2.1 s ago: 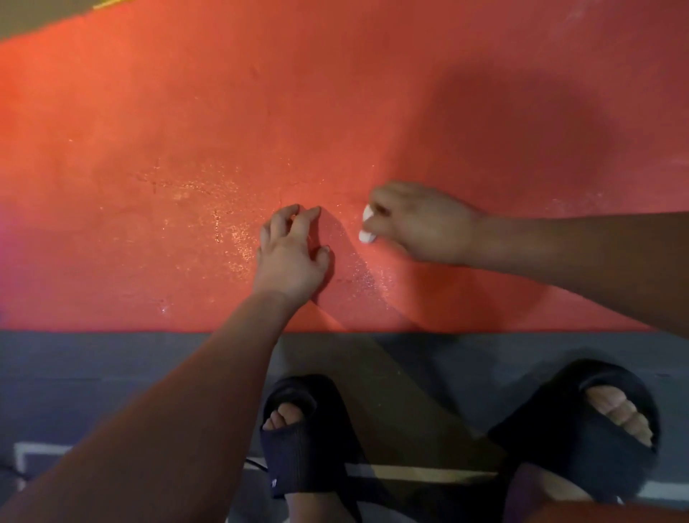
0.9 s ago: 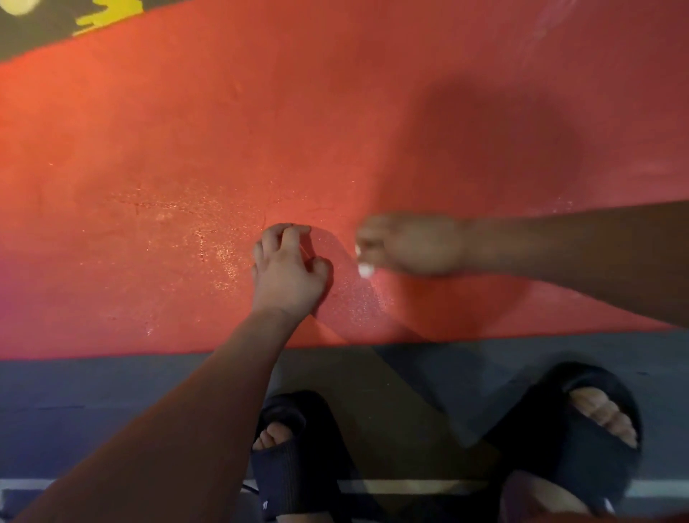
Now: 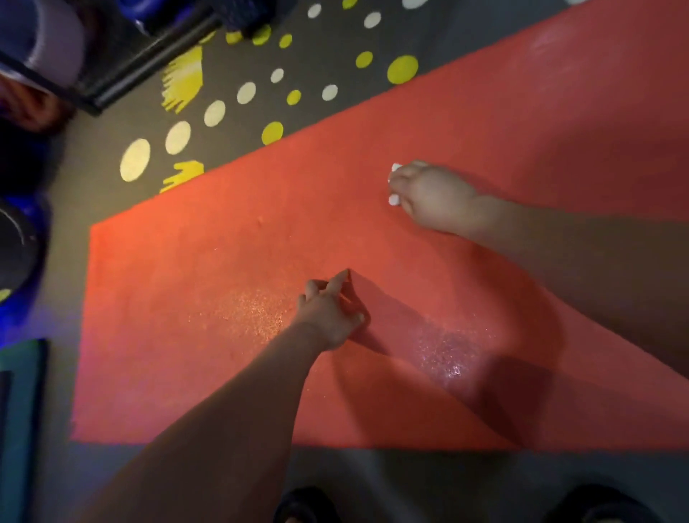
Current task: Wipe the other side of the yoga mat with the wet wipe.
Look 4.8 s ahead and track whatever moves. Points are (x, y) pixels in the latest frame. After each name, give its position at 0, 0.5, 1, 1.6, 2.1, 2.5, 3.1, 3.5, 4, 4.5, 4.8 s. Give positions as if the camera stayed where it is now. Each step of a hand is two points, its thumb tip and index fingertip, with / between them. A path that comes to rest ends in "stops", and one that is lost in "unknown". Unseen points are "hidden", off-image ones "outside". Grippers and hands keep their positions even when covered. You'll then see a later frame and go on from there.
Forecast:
white wet wipe: (394, 184) (410, 214) (434, 246) (456, 244) (460, 238) (336, 279) (389, 209) (435, 151) (437, 118) (364, 143) (339, 140)
left hand: (361, 315)/(345, 268) (351, 268)/(342, 232) (333, 271)/(332, 238) (332, 269)/(334, 237) (323, 276)/(325, 242) (318, 282)/(322, 249) stops
right hand: (400, 201)/(402, 195) (422, 227)/(408, 211) (436, 255)/(439, 249) (461, 249)/(465, 243) (464, 254)/(471, 236) (344, 296)/(345, 293) (397, 229)/(397, 216) (436, 165)/(442, 162) (441, 128)/(445, 120) (378, 152)/(369, 142) (350, 152)/(343, 154)

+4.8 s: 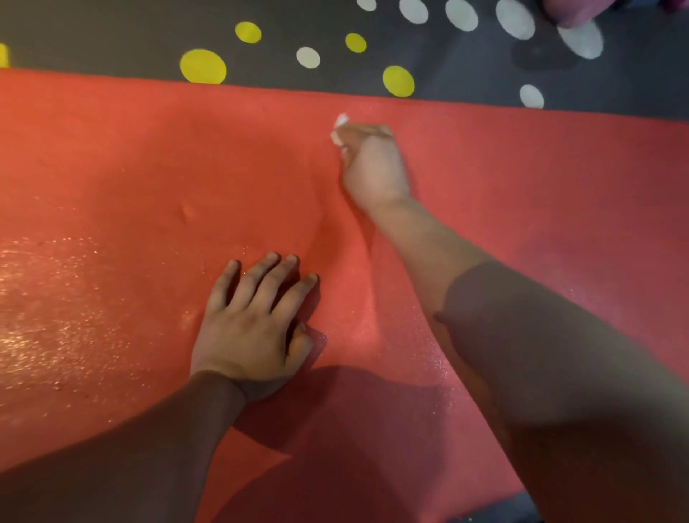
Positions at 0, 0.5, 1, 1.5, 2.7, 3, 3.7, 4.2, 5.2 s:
white wet wipe: (340, 130) (297, 121) (268, 108) (215, 112) (346, 466) outside hidden hidden hidden
left hand: (300, 327)/(303, 277) (302, 327)/(305, 277) (297, 326)/(304, 276) (298, 323)/(302, 276) (280, 426)/(283, 360) outside unknown
right hand: (353, 153)/(335, 151) (319, 146)/(300, 133) (285, 135)/(273, 130) (214, 121)/(210, 111) (357, 513)/(344, 481) outside unknown

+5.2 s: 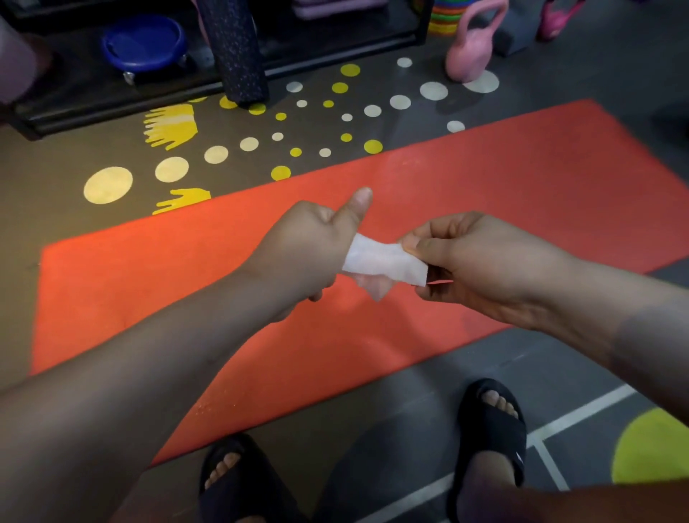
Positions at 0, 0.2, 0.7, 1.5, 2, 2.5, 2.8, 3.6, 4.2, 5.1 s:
white wet wipe: (382, 264) (393, 261) (408, 274) (412, 283) (406, 251) (403, 275) (404, 265) (371, 261) (377, 259) (370, 289)
left hand: (366, 187)/(341, 249) (397, 200)/(361, 266) (422, 270)/(391, 248) (388, 266)/(387, 277) (357, 249)/(360, 241) (379, 277)/(371, 274) (372, 286)/(359, 276) (359, 216)/(374, 240) (304, 266)/(306, 277) (326, 359)/(317, 324)
right hand: (405, 247)/(393, 257) (411, 237)/(403, 255) (409, 232)/(414, 281) (411, 261)/(400, 264) (441, 236)/(442, 234) (428, 285)/(429, 282) (435, 253)/(425, 259) (385, 235)/(369, 275) (381, 249)/(372, 249) (384, 302)/(376, 299)

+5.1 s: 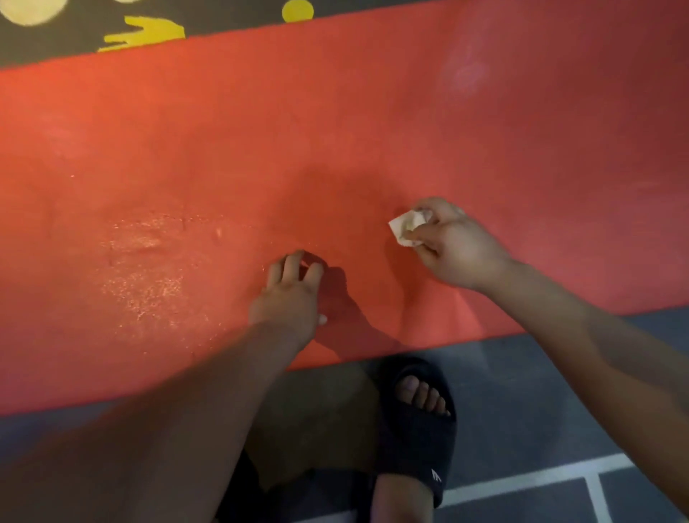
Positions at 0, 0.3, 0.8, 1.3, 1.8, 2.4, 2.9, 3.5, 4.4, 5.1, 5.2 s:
white wet wipe: (408, 228) (407, 230) (365, 303) (362, 322) (379, 322) (406, 318) (503, 249) (418, 262) (378, 248) (403, 166) (355, 209)
left hand: (324, 317)/(319, 264) (321, 319)/(324, 251) (315, 321)/(337, 235) (316, 323)/(337, 236) (316, 323)/(337, 236) (318, 324)/(338, 236) (319, 323)/(337, 232) (317, 324)/(337, 234) (326, 302)/(305, 221) (326, 258)/(316, 168) (325, 259)/(316, 167)
right hand: (425, 251)/(413, 245) (420, 239)/(410, 230) (372, 302)/(368, 301) (373, 327)/(364, 321) (391, 342)/(377, 323) (414, 337)/(402, 319) (511, 269)/(502, 256) (432, 276)/(423, 264) (393, 258)/(381, 248) (415, 174)/(404, 176) (355, 210)/(354, 214)

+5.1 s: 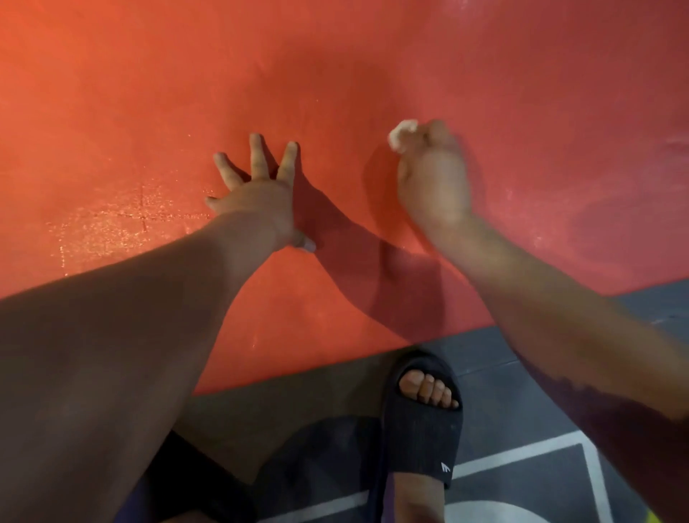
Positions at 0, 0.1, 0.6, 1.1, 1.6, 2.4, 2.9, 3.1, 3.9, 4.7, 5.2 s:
white wet wipe: (402, 135) (346, 193) (347, 170) (336, 142) (334, 113) outside outside outside outside outside outside
left hand: (316, 252)/(294, 142) (315, 252)/(294, 141) (315, 252)/(294, 136) (315, 249)/(292, 134) (313, 232)/(291, 127) (289, 170)/(261, 66) (290, 174)/(262, 67) (289, 173)/(261, 64) (291, 174)/(261, 59) stops
right hand: (416, 146)/(402, 146) (346, 197)/(345, 198) (359, 178)/(350, 180) (351, 148)/(342, 149) (341, 132)/(336, 114) outside outside outside outside outside outside

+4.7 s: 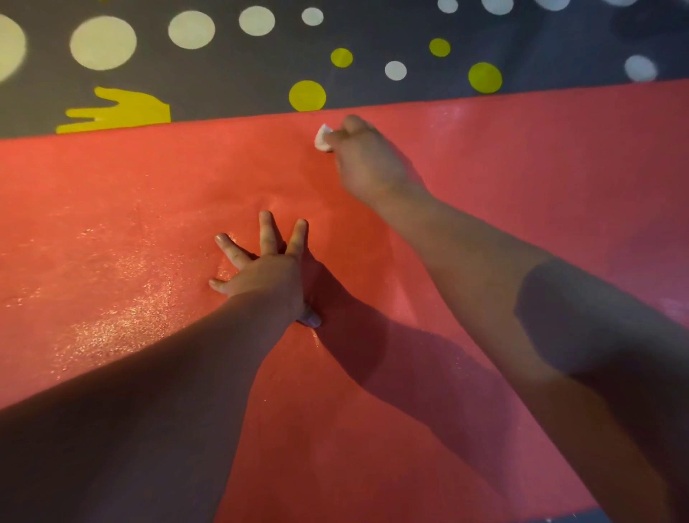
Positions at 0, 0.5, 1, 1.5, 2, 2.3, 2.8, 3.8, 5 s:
white wet wipe: (324, 138) (343, 155) (313, 130) (289, 141) (349, 236) (380, 344) (382, 247) (378, 310) (413, 393)
left hand: (320, 329)/(308, 220) (320, 326)/(306, 218) (321, 328)/(309, 219) (319, 327)/(308, 218) (318, 324)/(307, 219) (326, 331)/(296, 252) (341, 389)/(315, 286) (335, 389)/(317, 286) (347, 448)/(329, 340)
right hand: (347, 150)/(328, 139) (363, 176)/(344, 161) (328, 145)/(310, 135) (307, 153)/(292, 153) (372, 246)/(349, 243) (394, 359)/(391, 358) (392, 263)/(388, 261) (395, 324)/(389, 321) (432, 415)/(417, 394)

